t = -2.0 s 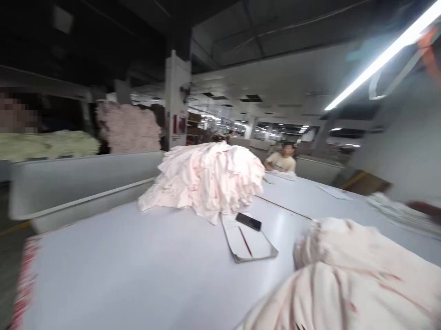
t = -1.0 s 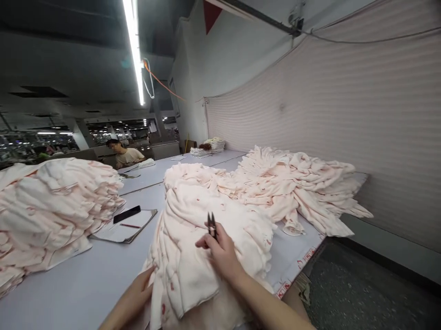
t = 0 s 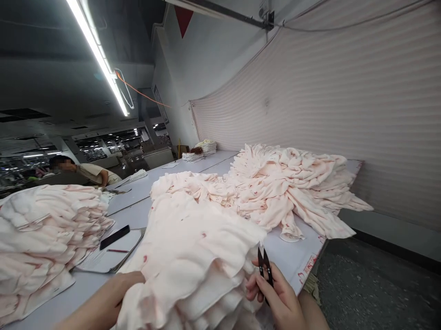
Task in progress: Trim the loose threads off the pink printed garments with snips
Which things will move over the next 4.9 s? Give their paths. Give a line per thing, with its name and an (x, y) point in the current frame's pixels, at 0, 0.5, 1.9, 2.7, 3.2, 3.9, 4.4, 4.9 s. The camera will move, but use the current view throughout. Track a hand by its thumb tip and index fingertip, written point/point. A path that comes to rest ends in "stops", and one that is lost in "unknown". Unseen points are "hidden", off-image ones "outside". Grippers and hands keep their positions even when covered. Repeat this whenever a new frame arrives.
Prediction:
black thread snips: (265, 268) (269, 268) (264, 263) (261, 266) (263, 265) (257, 257) (257, 260) (251, 250)
bundle of pink printed garments: (193, 252) (186, 265) (187, 253) (186, 252) (184, 250) (186, 247) stops
left hand: (145, 287)/(148, 290) (112, 313)/(127, 305) (231, 258)/(240, 258) (230, 262)/(237, 265) (228, 262)/(234, 264) (225, 256)/(232, 260) (232, 255)/(233, 254) (237, 251)/(237, 245)
right hand: (256, 272)/(249, 260) (261, 270)/(259, 254) (262, 266)/(252, 257) (259, 265)/(250, 260) (257, 266)/(249, 257) (249, 261)/(244, 248) (250, 256)/(246, 252) (240, 247)/(237, 248)

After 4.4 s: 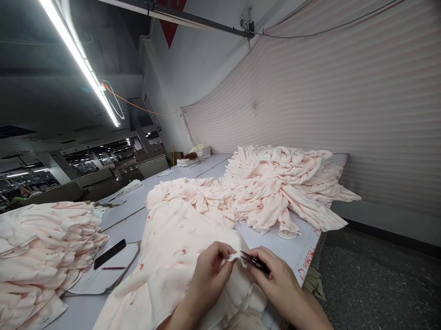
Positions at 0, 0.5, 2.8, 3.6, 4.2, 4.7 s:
black thread snips: (255, 262) (248, 252) (235, 285) (229, 279) (219, 283) (217, 286)
bundle of pink printed garments: (185, 258) (186, 258) (160, 293) (170, 277) (169, 279) (170, 275)
left hand: (229, 259)/(230, 259) (235, 255)/(234, 249) (107, 214)/(113, 217) (186, 285)/(193, 276) (198, 287)/(202, 280) (196, 279)/(201, 279)
right hand: (248, 259)/(244, 255) (237, 251)/(235, 252) (221, 291)/(222, 298) (212, 272)/(214, 279) (206, 275)/(204, 283) (205, 289)/(203, 282)

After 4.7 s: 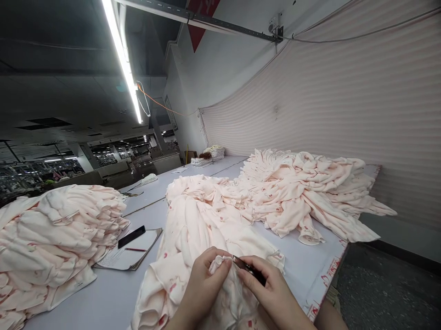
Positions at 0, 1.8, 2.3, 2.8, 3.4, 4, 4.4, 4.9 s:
black thread snips: (249, 269) (281, 267) (239, 256) (251, 251) (265, 246) (256, 248) (249, 245) (254, 248)
bundle of pink printed garments: (205, 252) (200, 261) (198, 239) (207, 231) (199, 231) (197, 230) (195, 233) (194, 233)
right hand: (239, 269)/(234, 264) (269, 265)/(261, 264) (223, 253)/(218, 253) (272, 277)/(265, 271) (249, 240)/(247, 242) (245, 247)/(243, 241) (244, 245)/(239, 238) (248, 245)/(242, 245)

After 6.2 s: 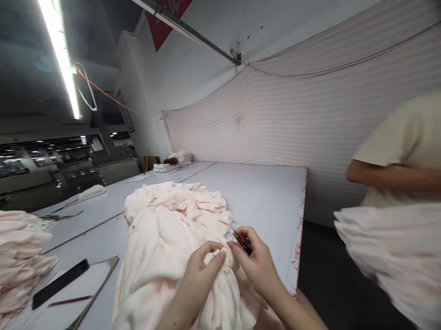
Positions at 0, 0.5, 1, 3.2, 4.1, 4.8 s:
black thread snips: (243, 243) (247, 258) (249, 258) (228, 291) (250, 243) (240, 241)
bundle of pink printed garments: (181, 255) (180, 256) (184, 253) hidden (190, 245) (193, 246)
right hand: (233, 242)/(233, 238) (236, 258)/(230, 252) (241, 259)/(232, 253) (223, 281)/(212, 283) (235, 240)/(233, 237) (232, 241)/(230, 241)

